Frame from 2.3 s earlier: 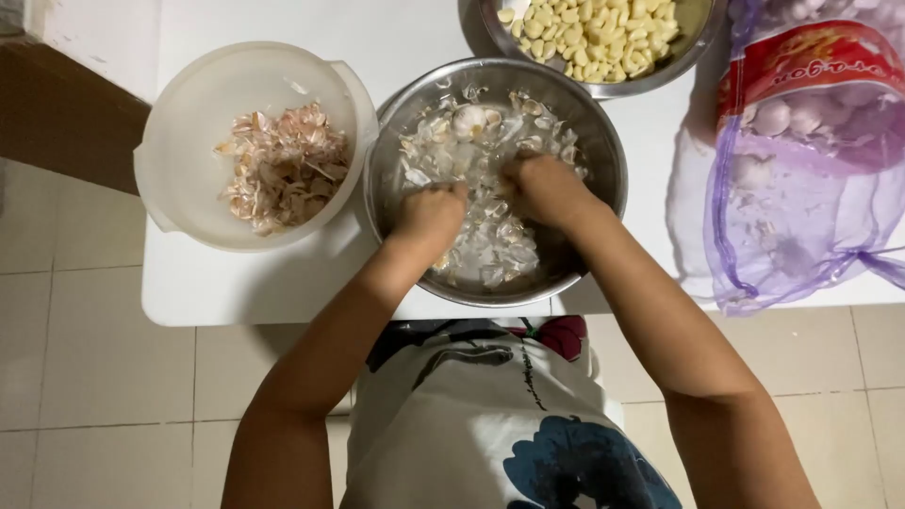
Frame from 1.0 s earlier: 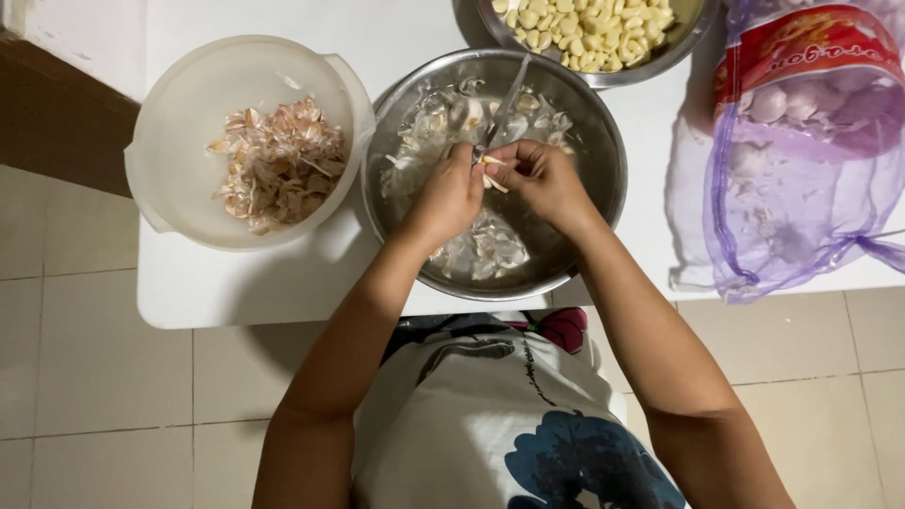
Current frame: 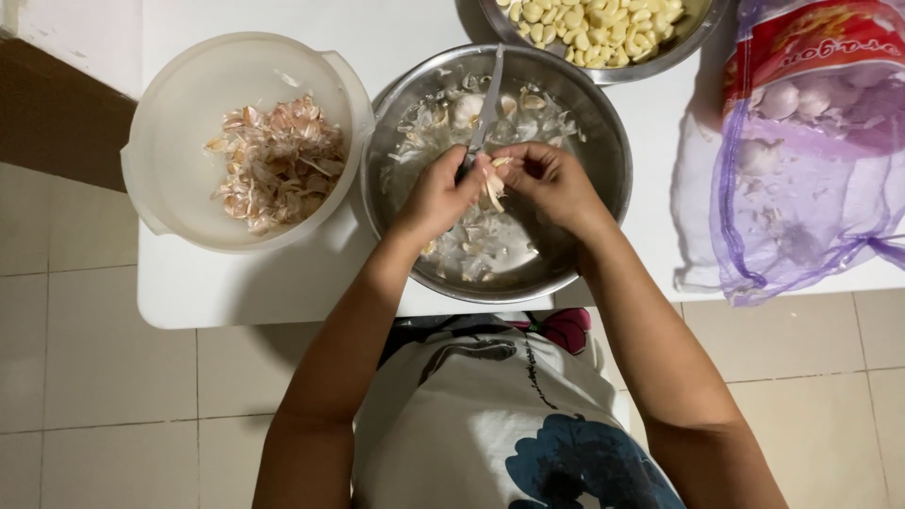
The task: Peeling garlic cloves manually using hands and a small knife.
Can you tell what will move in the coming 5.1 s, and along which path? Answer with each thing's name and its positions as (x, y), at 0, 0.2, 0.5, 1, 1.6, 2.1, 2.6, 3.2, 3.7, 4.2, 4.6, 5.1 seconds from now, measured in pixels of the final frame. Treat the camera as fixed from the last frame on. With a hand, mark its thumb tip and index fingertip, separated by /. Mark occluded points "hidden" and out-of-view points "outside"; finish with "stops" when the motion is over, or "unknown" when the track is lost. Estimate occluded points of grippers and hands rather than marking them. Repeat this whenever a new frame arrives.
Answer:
small knife with teal handle: (475, 144) (477, 153) (465, 153) (505, 161) (504, 164) (503, 165) (496, 163) (470, 173) (475, 175) (497, 171) stops
small garlic clove: (498, 164) (505, 167) (509, 158) (518, 141) (515, 143) stops
left hand: (480, 159)/(477, 176) (480, 174)/(470, 178) (473, 180)/(470, 162) (500, 179)/(510, 148) (499, 181)/(502, 149) (503, 177)/(505, 151) (493, 173)/(495, 157) (475, 161)/(475, 144) (484, 166)/(483, 147) (499, 180)/(498, 151) (496, 177)/(499, 159) (503, 184)/(502, 153)
right hand: (495, 167)/(496, 150) (502, 171)/(502, 160) (515, 192)/(514, 180) (525, 142)/(523, 143) (519, 153)/(519, 153) (513, 155)/(518, 154) (522, 151)/(525, 143) (518, 154)/(521, 143) (521, 152)/(521, 141) (518, 152)/(520, 140) (521, 154)/(520, 140) (522, 153)/(525, 131)

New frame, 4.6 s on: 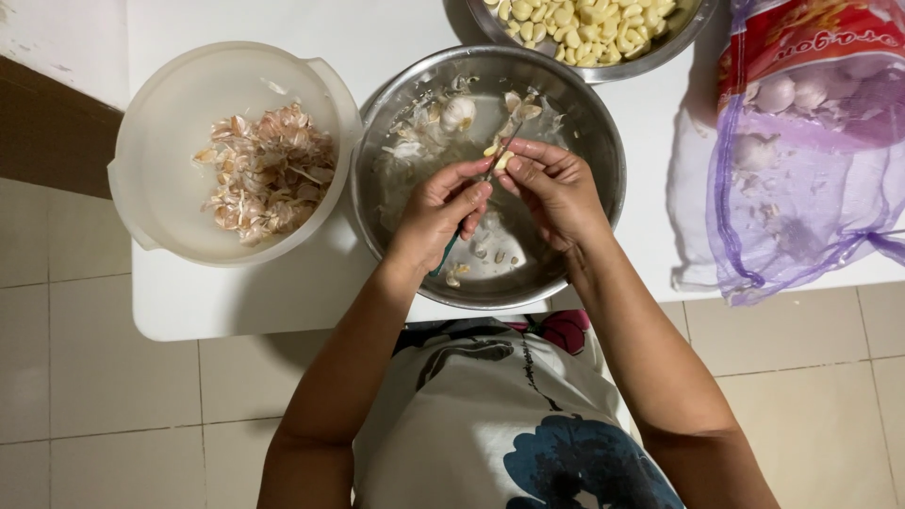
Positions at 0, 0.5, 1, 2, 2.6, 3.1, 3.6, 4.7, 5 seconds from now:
small knife with teal handle: (484, 181) (490, 181) (483, 182) (466, 173) (476, 177) (469, 181) (492, 177) stops
left hand: (485, 183)/(488, 165) (492, 191)/(491, 159) (485, 188)/(489, 166) (470, 175)/(469, 149) (478, 184)/(478, 156) (475, 182)/(473, 151) (491, 197)/(488, 152) (487, 186)/(489, 159) (486, 188)/(488, 160)
right hand: (510, 160)/(509, 145) (511, 159)/(514, 136) (508, 161)/(509, 145) (521, 147)/(525, 132) (500, 131)/(484, 120) (505, 153)/(498, 142) (510, 154)/(503, 147) (506, 155)/(503, 145) (503, 156)/(502, 151)

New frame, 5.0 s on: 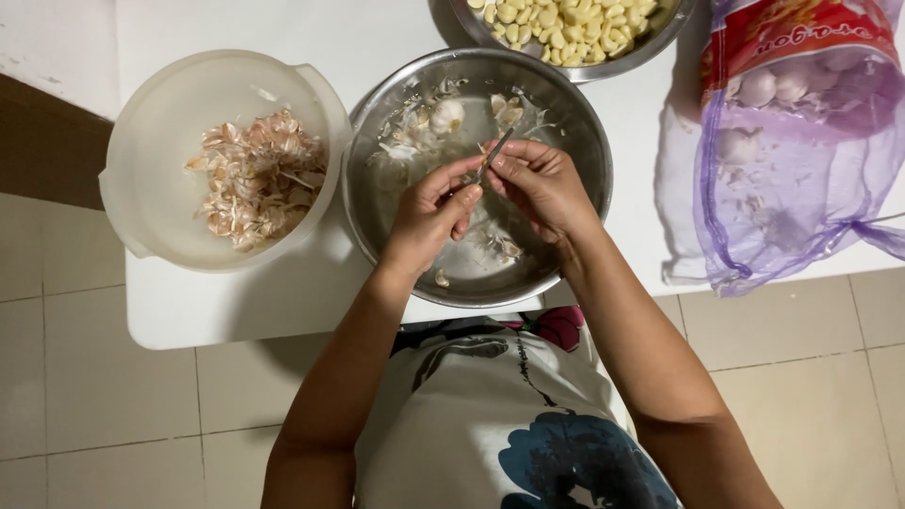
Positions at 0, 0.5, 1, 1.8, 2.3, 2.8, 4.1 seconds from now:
small knife with teal handle: (477, 177) (476, 177) (471, 175) (473, 185) (452, 186) (434, 176) (446, 176)
left hand: (477, 187)/(478, 160) (476, 187)/(474, 150) (471, 186)/(474, 154) (476, 189)/(481, 156) (459, 176)/(459, 144) (439, 170)/(432, 140) (472, 186)/(460, 156)

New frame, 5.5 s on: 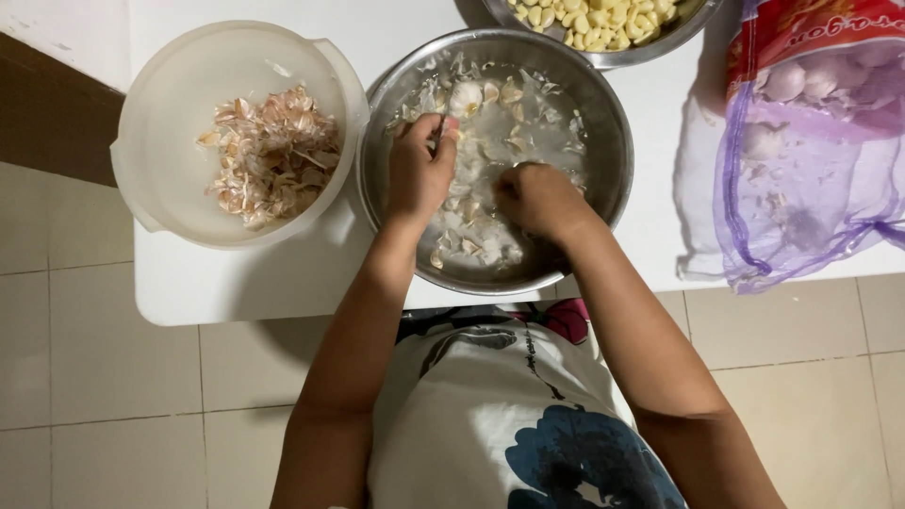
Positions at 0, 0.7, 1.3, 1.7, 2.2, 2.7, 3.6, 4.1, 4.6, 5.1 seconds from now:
small knife with teal handle: (437, 141) (442, 140) (500, 153) (500, 150) (497, 146) (486, 147) (496, 151) (499, 147) (496, 147) (474, 167)
left hand: (446, 130)/(451, 127) (476, 140)/(477, 138) (503, 165)/(512, 124) (500, 162)/(510, 127) (504, 149)/(508, 129) (495, 139)/(496, 132) (505, 161)/(505, 126) (510, 148)/(513, 126) (505, 144)/(508, 130) (494, 141)/(495, 138)
right hand: (507, 201)/(504, 194) (512, 145)/(509, 135) (526, 128)/(522, 124) (516, 133)/(517, 128) (505, 141)/(514, 127) (495, 148)/(507, 126) (515, 138)/(523, 124) (514, 142)/(524, 131) (515, 140)/(524, 126) (515, 140)/(519, 122)

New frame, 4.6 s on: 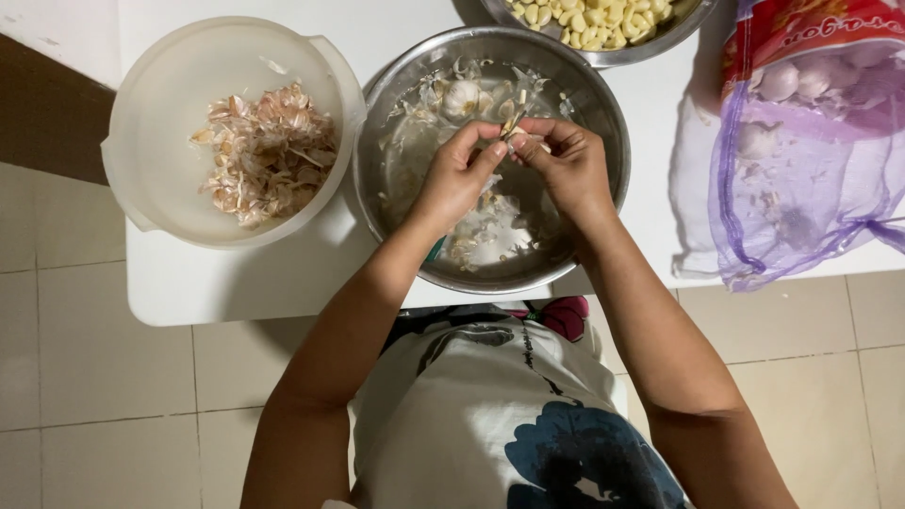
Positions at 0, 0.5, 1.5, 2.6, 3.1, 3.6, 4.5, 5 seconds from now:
small knife with teal handle: (493, 146) (472, 165) (448, 123) (506, 147) stops
garlic clove with long papery tip: (516, 134) (509, 134) (522, 145) (526, 124) (539, 126) (539, 134) stops
left hand: (503, 142)/(506, 128) (492, 139)/(493, 136) (458, 132)/(457, 111) (506, 160)/(514, 123) (507, 160)/(521, 122) (509, 148)/(519, 118) (511, 152)/(518, 130) (507, 156)/(510, 129)
right hand: (513, 138)/(522, 124) (513, 138)/(517, 120) (531, 157)/(523, 133) (530, 125)/(524, 117) (530, 122)/(531, 105) (518, 128)/(525, 110) (511, 133)/(516, 115) (519, 127)/(521, 106)

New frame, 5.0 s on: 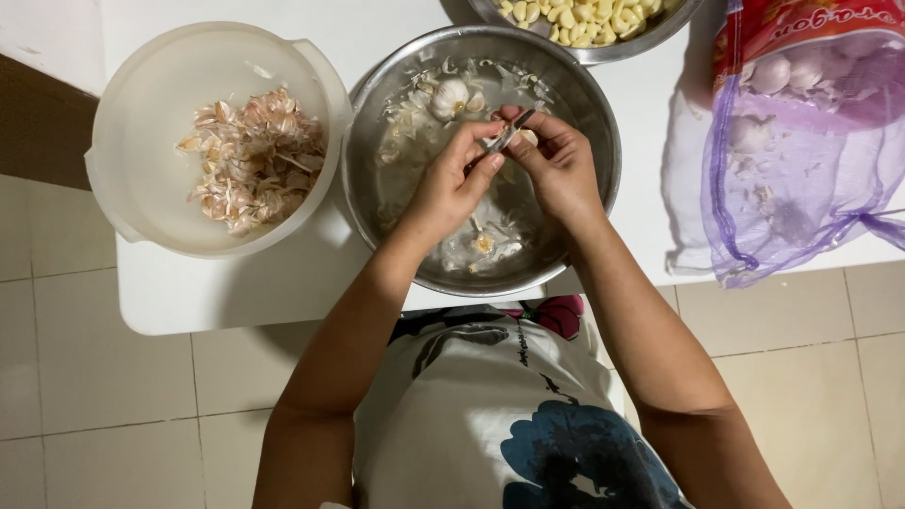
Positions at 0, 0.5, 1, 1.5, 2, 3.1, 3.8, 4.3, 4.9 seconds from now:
small knife with teal handle: (492, 148) (493, 148) (496, 149) (453, 143) (471, 162) (460, 145) (460, 139) (462, 144) (458, 148)
left hand: (497, 158)/(499, 131) (499, 147)/(507, 127) (497, 151)/(506, 132) (464, 151)/(461, 119) (473, 182)/(460, 135) (487, 150)/(486, 140) (483, 133)/(483, 132) (483, 137)/(484, 136) (477, 146)/(476, 148)
right hand: (507, 129)/(509, 108) (507, 132)/(508, 109) (509, 134)/(513, 111) (519, 160)/(512, 133) (498, 194)/(468, 175) (495, 156)/(509, 122) (509, 144)/(507, 122) (506, 139)/(505, 125) (494, 146)/(494, 129)

